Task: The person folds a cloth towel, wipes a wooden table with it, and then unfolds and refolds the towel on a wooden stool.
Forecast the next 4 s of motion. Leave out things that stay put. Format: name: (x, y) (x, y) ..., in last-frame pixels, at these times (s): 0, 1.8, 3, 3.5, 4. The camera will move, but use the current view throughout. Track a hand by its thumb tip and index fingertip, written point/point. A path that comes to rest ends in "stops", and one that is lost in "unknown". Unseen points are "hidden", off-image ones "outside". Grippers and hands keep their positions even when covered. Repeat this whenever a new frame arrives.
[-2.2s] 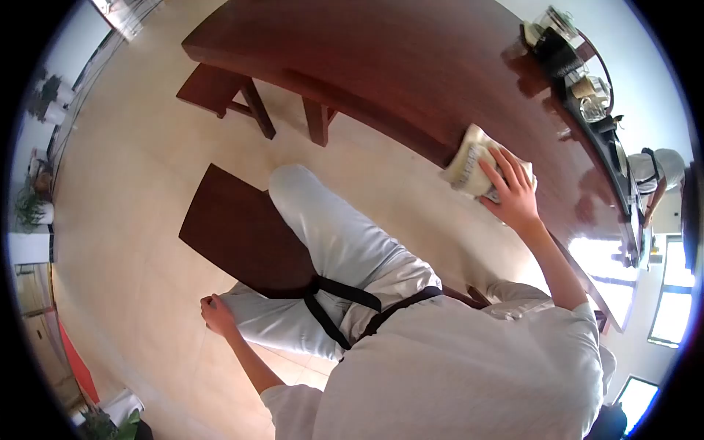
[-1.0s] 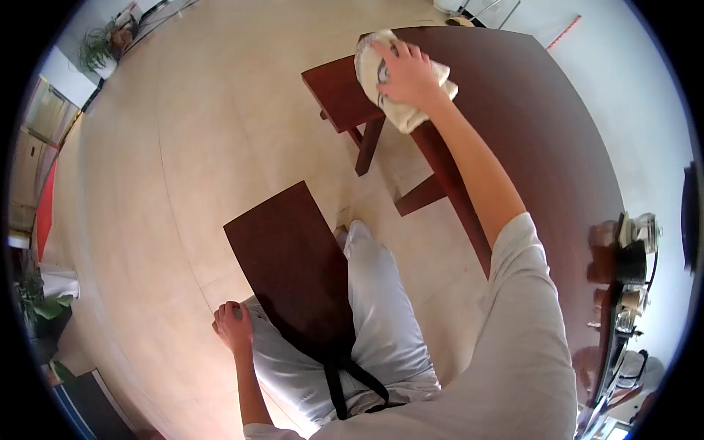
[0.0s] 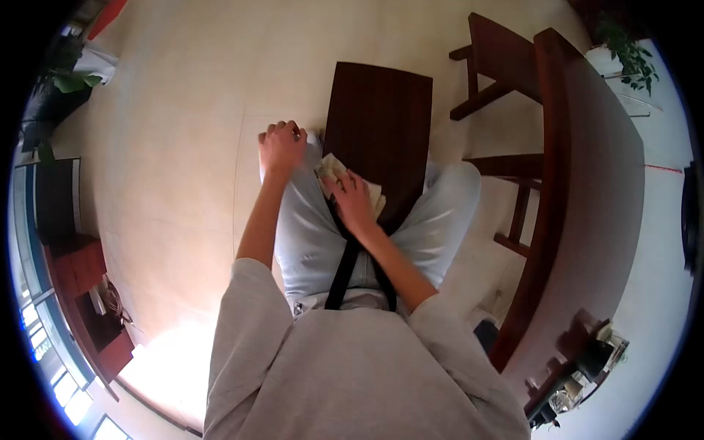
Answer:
cream cloth towel: (350, 187) hidden (390, 166) (672, 183) (598, 306)

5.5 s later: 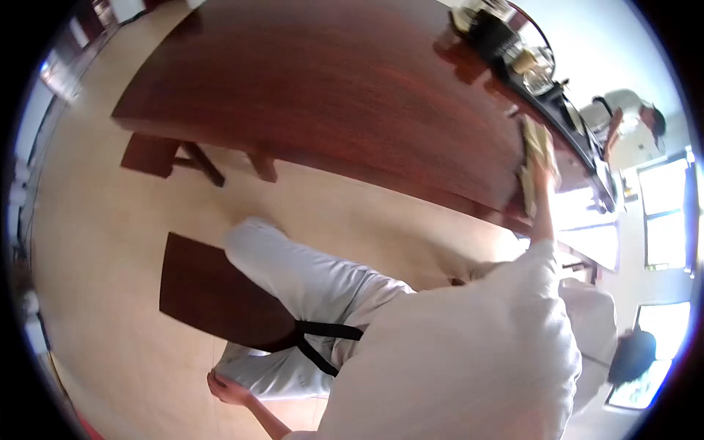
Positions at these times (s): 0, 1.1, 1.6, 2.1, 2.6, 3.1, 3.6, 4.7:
cream cloth towel: (536, 159) (436, 74) (271, 36) (199, 65) (212, 63) stops
left hand: (215, 375)/(211, 371) (215, 366)/(211, 365) (211, 364)/(212, 362) (217, 371)/(216, 369) (220, 366)/(213, 366) (220, 373)/(213, 372) (214, 356)/(207, 356) (215, 360)/(208, 360)
right hand: (523, 142)/(534, 136) (424, 85)/(425, 68) (223, 48)/(234, 40) (211, 80)/(199, 68) (315, 97)/(306, 74) (521, 155)/(522, 143) (500, 118)/(514, 115) (548, 199)/(556, 199)

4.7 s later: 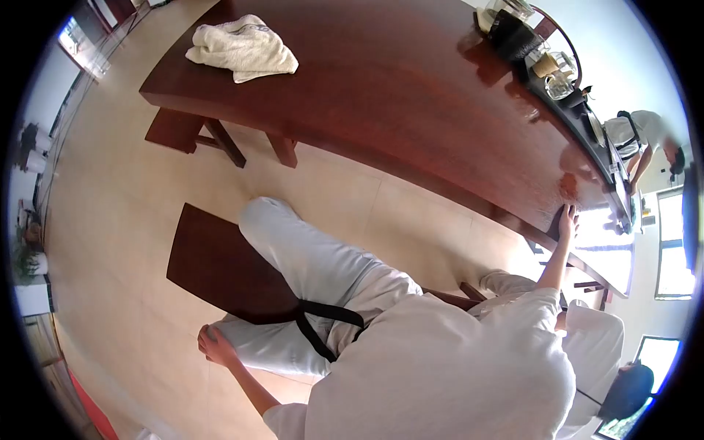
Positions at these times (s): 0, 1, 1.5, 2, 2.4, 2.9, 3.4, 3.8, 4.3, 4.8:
cream cloth towel: (242, 47) (242, 47) (242, 47) (242, 47) (242, 47) (242, 47) (215, 47) (212, 24) (223, 17) (427, 39)
left hand: (212, 327)/(206, 327) (213, 332)/(206, 331) (212, 327)/(205, 326) (215, 333)/(208, 332) (216, 335)/(207, 332) (207, 319)/(208, 324) (209, 332)/(212, 337) (207, 328)/(210, 334) (203, 320)/(204, 327) (215, 312)/(212, 317)
right hand: (563, 208)/(571, 209) (387, 98)/(396, 79) (562, 184)/(573, 195) (266, 59)/(280, 36) (465, 74)/(474, 64) (502, 99)/(515, 92) (196, 67)/(203, 41) (199, 30)/(205, 15) (220, 22)/(227, 7) (424, 44)/(432, 35)

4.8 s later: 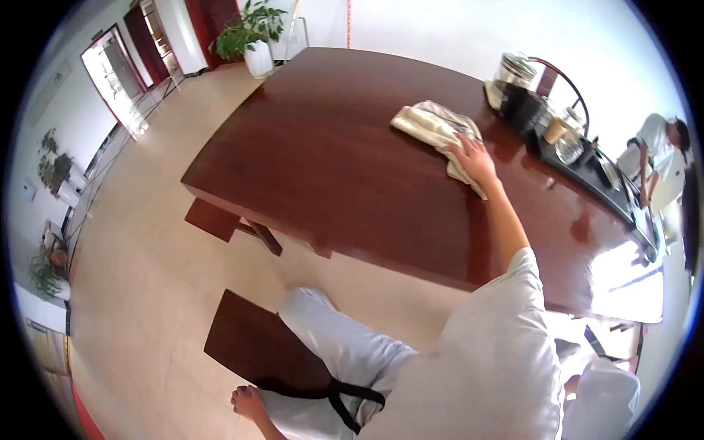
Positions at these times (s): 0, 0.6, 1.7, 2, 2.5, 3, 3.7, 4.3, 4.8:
cream cloth towel: (442, 134) (514, 201) (256, 204) (257, 338) (260, 338) (234, 324) (255, 353) (283, 371) (257, 355)
left hand: (250, 388)/(247, 391) (247, 395)/(244, 396) (246, 395)/(240, 396) (256, 401)/(246, 401) (261, 345)/(247, 336) (224, 323)/(214, 315) (255, 360)/(248, 358) (273, 371)/(258, 368) unknown
right hand: (440, 143)/(447, 129) (497, 217)/(519, 199) (249, 235)/(238, 216) (279, 357)/(259, 349) (277, 361)/(260, 345) (237, 334)/(221, 323) (271, 354)/(254, 352) (277, 367)/(267, 359) unknown

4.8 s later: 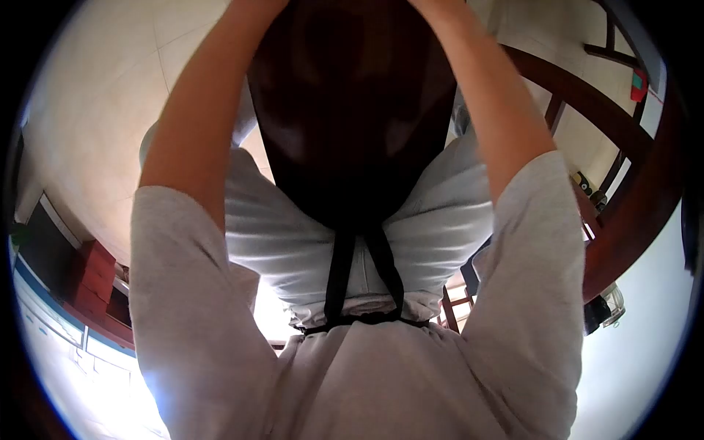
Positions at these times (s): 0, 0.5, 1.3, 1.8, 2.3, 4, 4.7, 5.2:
cream cloth towel: (345, 53) outside (345, 104) outside hidden outside (358, 131) outside

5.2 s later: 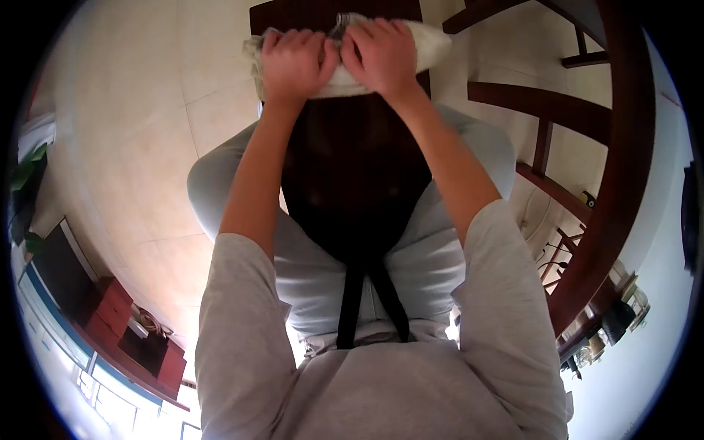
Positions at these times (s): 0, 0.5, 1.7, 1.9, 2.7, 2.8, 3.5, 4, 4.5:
cream cloth towel: (342, 58) (336, 20) (362, 140) (360, 166) (345, 15) (346, 13) (354, 177) (350, 193) (362, 184)
left hand: (329, 44)/(321, 48) outside/(307, 4) (337, 133)/(323, 129) (344, 156)/(329, 152) outside/(311, 3) outside/(306, 0) (331, 169)/(321, 161) (341, 200)/(334, 176) (329, 196)/(331, 175)
right hand: (346, 39)/(355, 42) (336, 2)/(347, 6) (363, 136)/(373, 125) (372, 164)/(382, 162) outside/(363, 3) outside (365, 171)/(374, 169) (360, 211)/(361, 203) (391, 193)/(396, 159)

